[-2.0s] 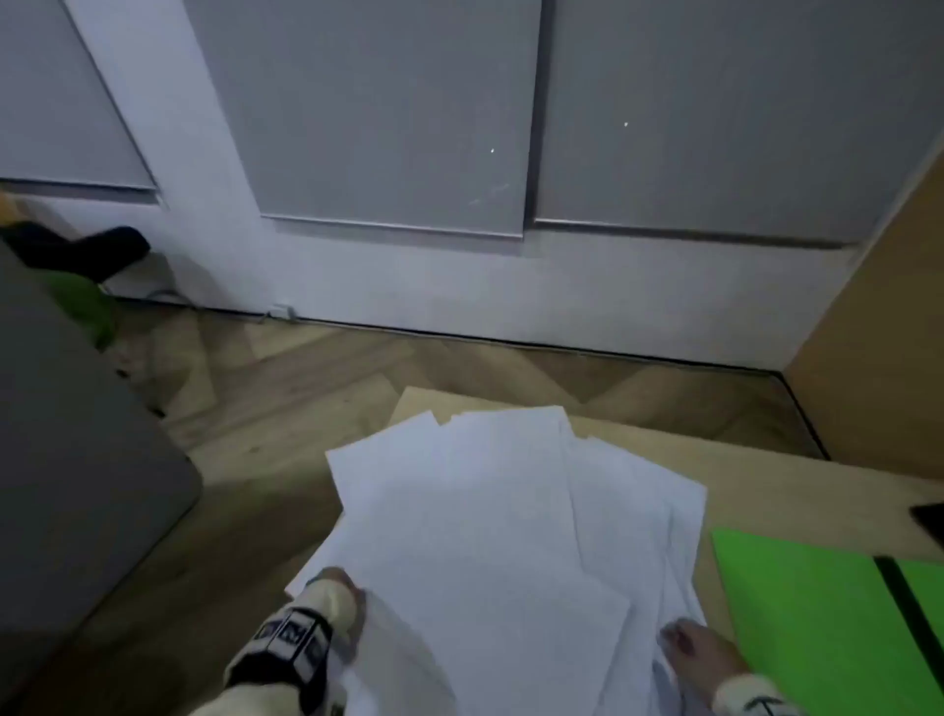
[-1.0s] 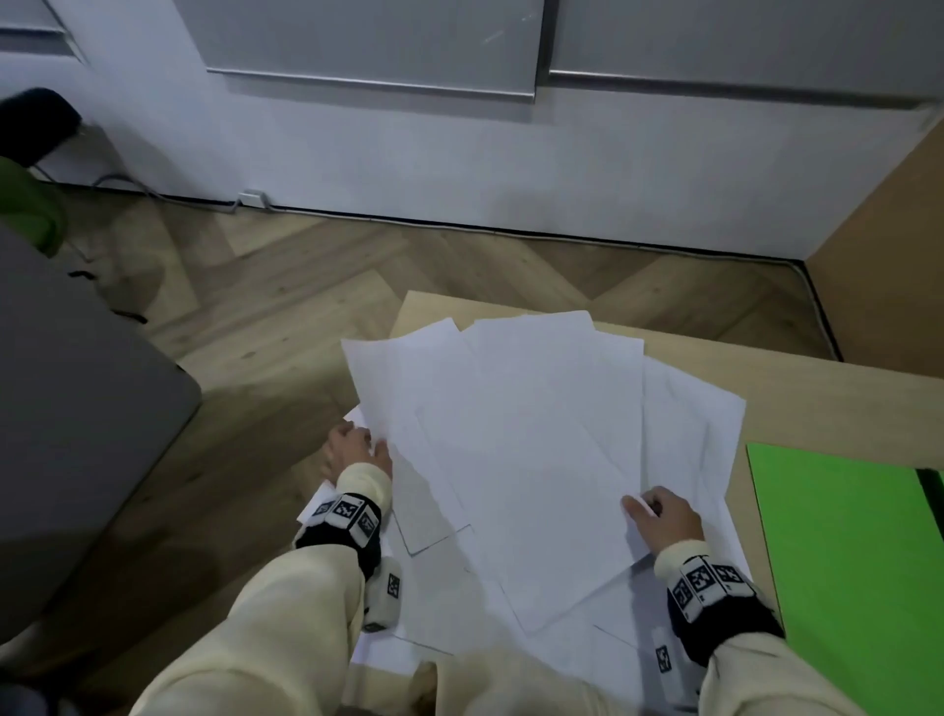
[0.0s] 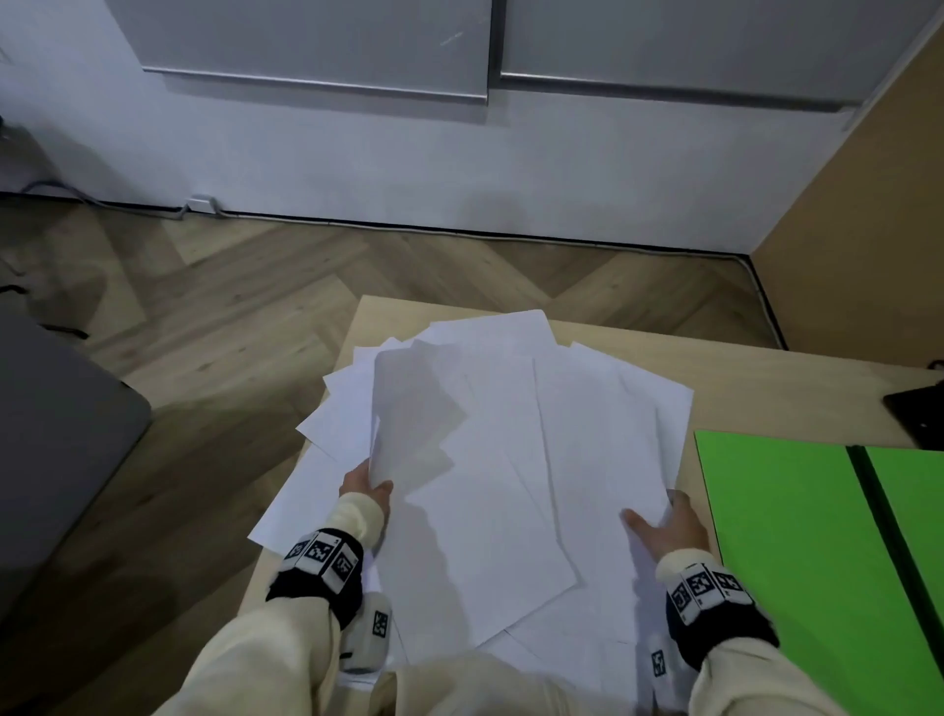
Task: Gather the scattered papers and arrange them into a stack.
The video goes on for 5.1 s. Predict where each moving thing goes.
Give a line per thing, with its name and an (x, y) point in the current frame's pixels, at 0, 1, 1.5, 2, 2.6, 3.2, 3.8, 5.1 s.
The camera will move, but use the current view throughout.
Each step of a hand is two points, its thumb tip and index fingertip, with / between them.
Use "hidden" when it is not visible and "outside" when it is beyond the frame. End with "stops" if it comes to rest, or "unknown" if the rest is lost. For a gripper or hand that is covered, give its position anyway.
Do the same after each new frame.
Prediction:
stack of white papers: (501, 495) (506, 502) (521, 512) (525, 512) (503, 492) (501, 505) (476, 512) (473, 506)
left hand: (386, 484)/(377, 468) (407, 469)/(394, 465) (443, 474)/(439, 478) (449, 422)/(453, 415) (367, 509)/(325, 508) (398, 451)/(361, 452) (388, 502)/(368, 504) (346, 492)/(330, 489)
right hand: (625, 514)/(662, 501) (603, 544)/(613, 526) (603, 542)/(636, 542) (601, 541)/(628, 538) (622, 534)/(642, 543) (573, 540)/(605, 534) (561, 507)/(581, 502) (595, 510)/(590, 500)

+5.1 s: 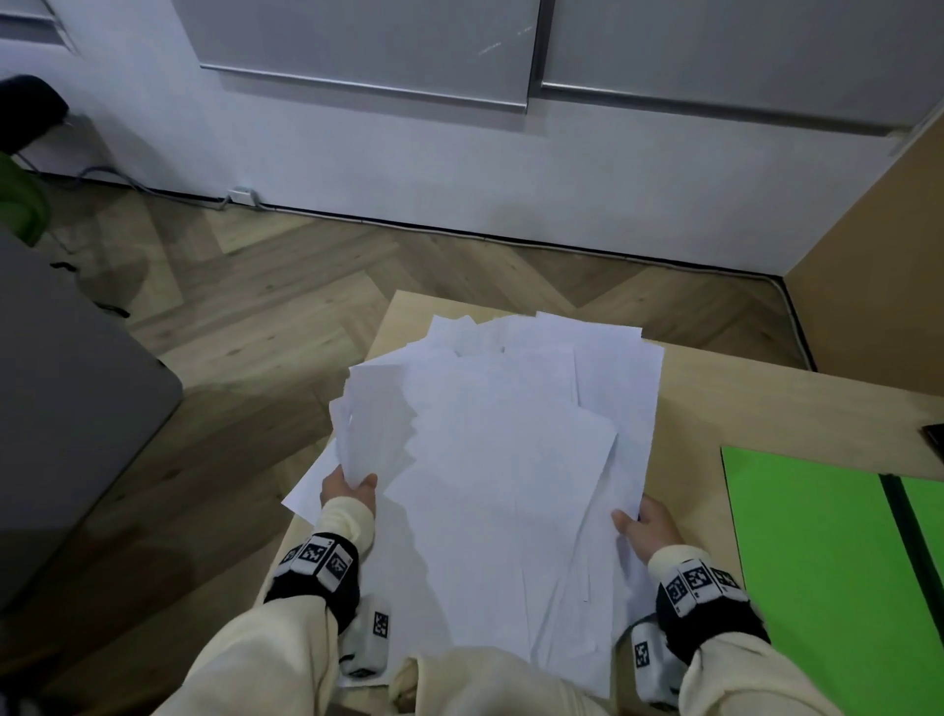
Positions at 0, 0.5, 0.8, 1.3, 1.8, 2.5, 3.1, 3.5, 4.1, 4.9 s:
stack of white papers: (494, 502) (511, 502) (524, 490) (517, 492) (523, 489) (534, 489) (528, 485) (526, 475) (510, 452) (520, 496)
left hand: (372, 478)/(356, 474) (421, 448)/(391, 455) (368, 491)/(303, 508) (367, 453)/(344, 459) (400, 458)/(378, 450) (392, 427)/(348, 425) (392, 394)/(375, 397) (388, 376)/(387, 383) (339, 237)/(314, 259) (423, 454)/(399, 460)
right hand: (616, 517)/(611, 507) (595, 516)/(629, 518) (639, 522)/(655, 528) (615, 516)/(637, 518) (616, 518)/(635, 517) (633, 531)/(662, 543) (631, 522)/(661, 535) (605, 519)/(639, 525) (608, 524)/(645, 531) (629, 548)/(643, 505)

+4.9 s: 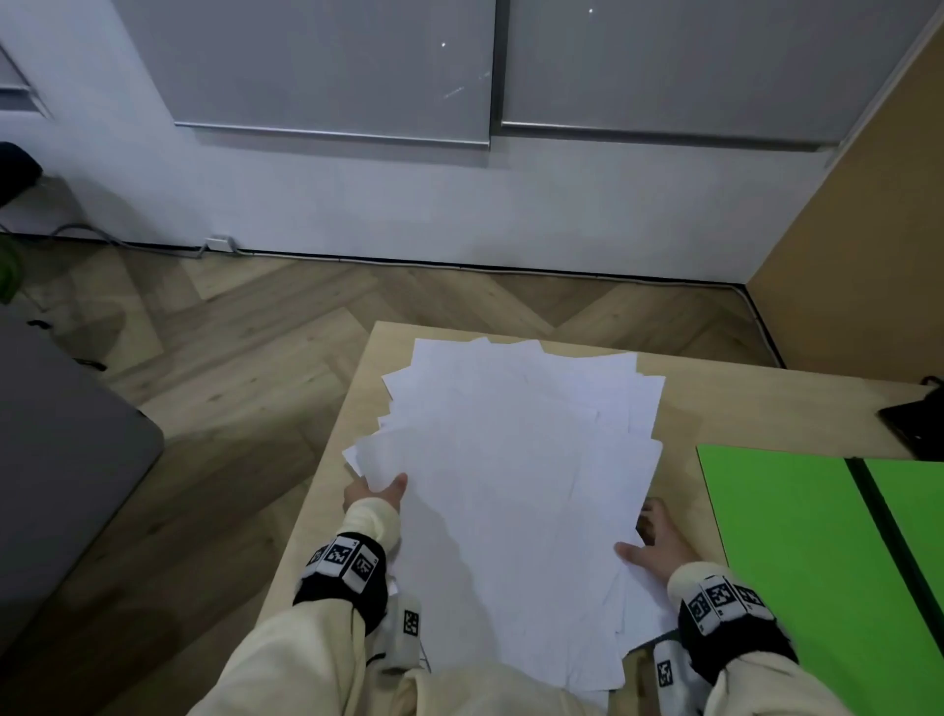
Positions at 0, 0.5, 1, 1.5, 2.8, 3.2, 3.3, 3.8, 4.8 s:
left hand: (411, 476)/(388, 485) (427, 476)/(400, 482) (423, 474)/(401, 462) (437, 460)/(408, 458) (418, 496)/(384, 473) (406, 507)/(394, 473) (403, 504)/(391, 472) (421, 499)/(387, 507) (413, 522)/(378, 501)
right hand: (618, 549)/(628, 507) (604, 545)/(622, 521) (617, 525)/(637, 500) (586, 524)/(608, 515) (590, 547)/(596, 525) (612, 518)/(601, 534) (621, 521)/(615, 531) (662, 532)/(659, 515) (604, 486)/(604, 477)

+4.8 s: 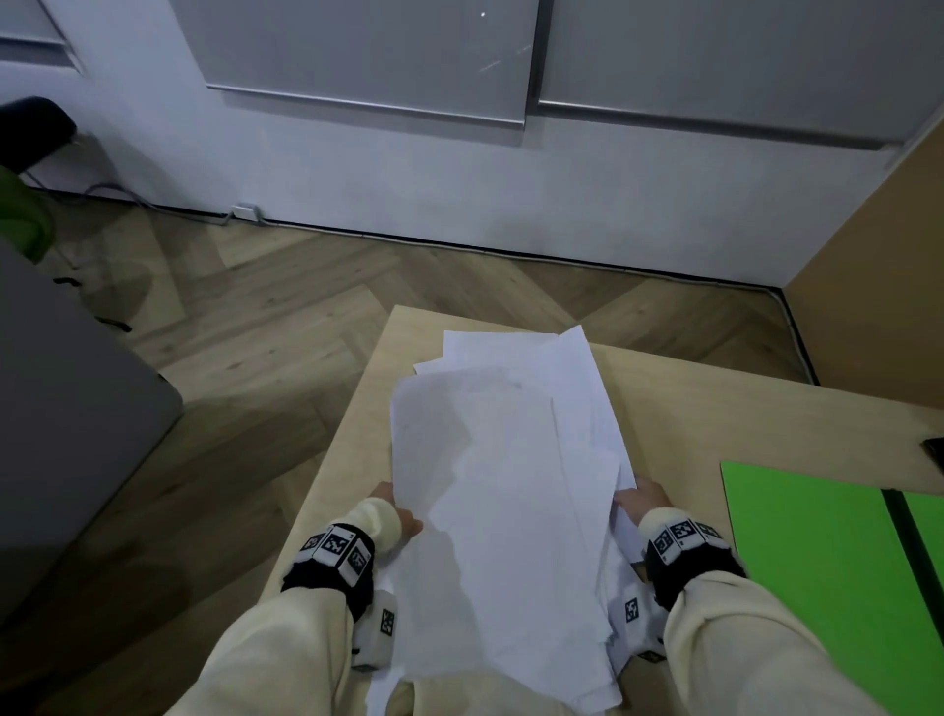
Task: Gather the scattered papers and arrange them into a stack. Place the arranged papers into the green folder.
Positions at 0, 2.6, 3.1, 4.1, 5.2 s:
stack of white papers: (504, 517) (492, 504) (494, 537) (496, 533) (564, 399)
left hand: (419, 517)/(385, 491) (377, 497)/(356, 484) (436, 473)/(403, 503) (432, 534)/(404, 514) (503, 420)/(495, 376)
right hand: (619, 497)/(619, 486) (746, 425)/(761, 417) (576, 559)/(584, 553) (538, 550)/(567, 539) (620, 402)/(634, 388)

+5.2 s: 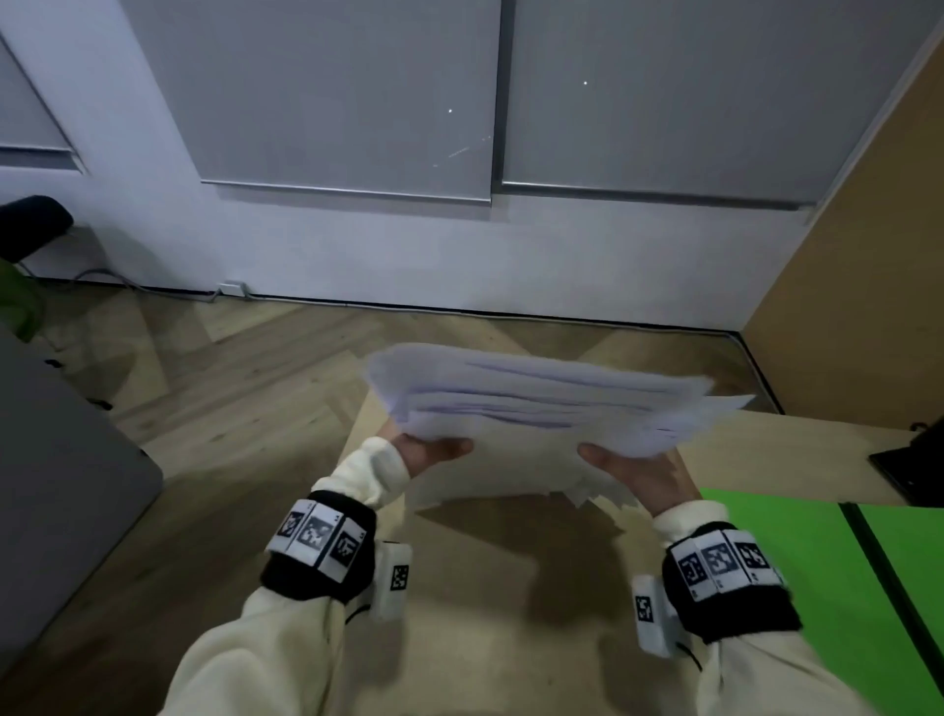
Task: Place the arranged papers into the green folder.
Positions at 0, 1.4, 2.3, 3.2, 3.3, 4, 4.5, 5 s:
stack of white papers: (534, 428) (534, 452) (564, 354) (530, 436) (530, 438) (530, 449) (519, 452) (519, 462)
left hand: (482, 450)/(472, 412) (461, 444)/(445, 450) (466, 377)/(461, 384) (451, 342)/(457, 361) (450, 326)/(445, 370) (474, 365)/(474, 385) (453, 354)/(448, 383) (485, 400)/(459, 394)
right hand: (581, 427)/(594, 416) (596, 457)/(609, 435) (602, 398)/(608, 396) (571, 455)/(590, 432) (570, 460)/(586, 434) (620, 405)/(604, 416) (631, 385)/(622, 379) (580, 409)/(589, 415)

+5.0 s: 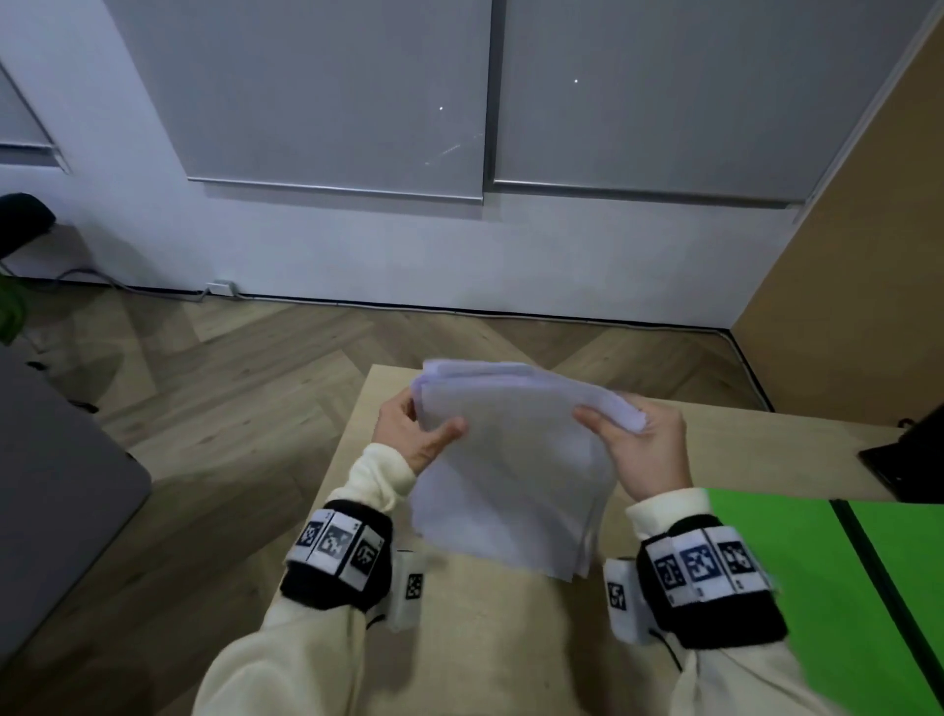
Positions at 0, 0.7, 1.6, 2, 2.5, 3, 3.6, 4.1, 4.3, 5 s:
stack of white papers: (513, 465) (533, 464) (539, 464) (499, 491) (513, 387) (512, 476) (514, 473) (521, 484) stops
left hand: (479, 403)/(452, 397) (482, 414)/(473, 397) (507, 388)/(490, 361) (415, 395)/(402, 382) (403, 400)/(386, 402) (427, 453)/(406, 474) (436, 447)/(413, 444) (433, 446)/(426, 449) (427, 433)/(426, 452) (438, 449)/(431, 443)
right hand: (575, 411)/(584, 417) (579, 457)/(589, 429) (575, 403)/(587, 412) (636, 474)/(628, 488) (624, 426)/(622, 430) (614, 471)/(618, 475) (588, 486)/(608, 465) (634, 461)/(628, 476) (636, 454)/(626, 465) (615, 471)/(612, 461)

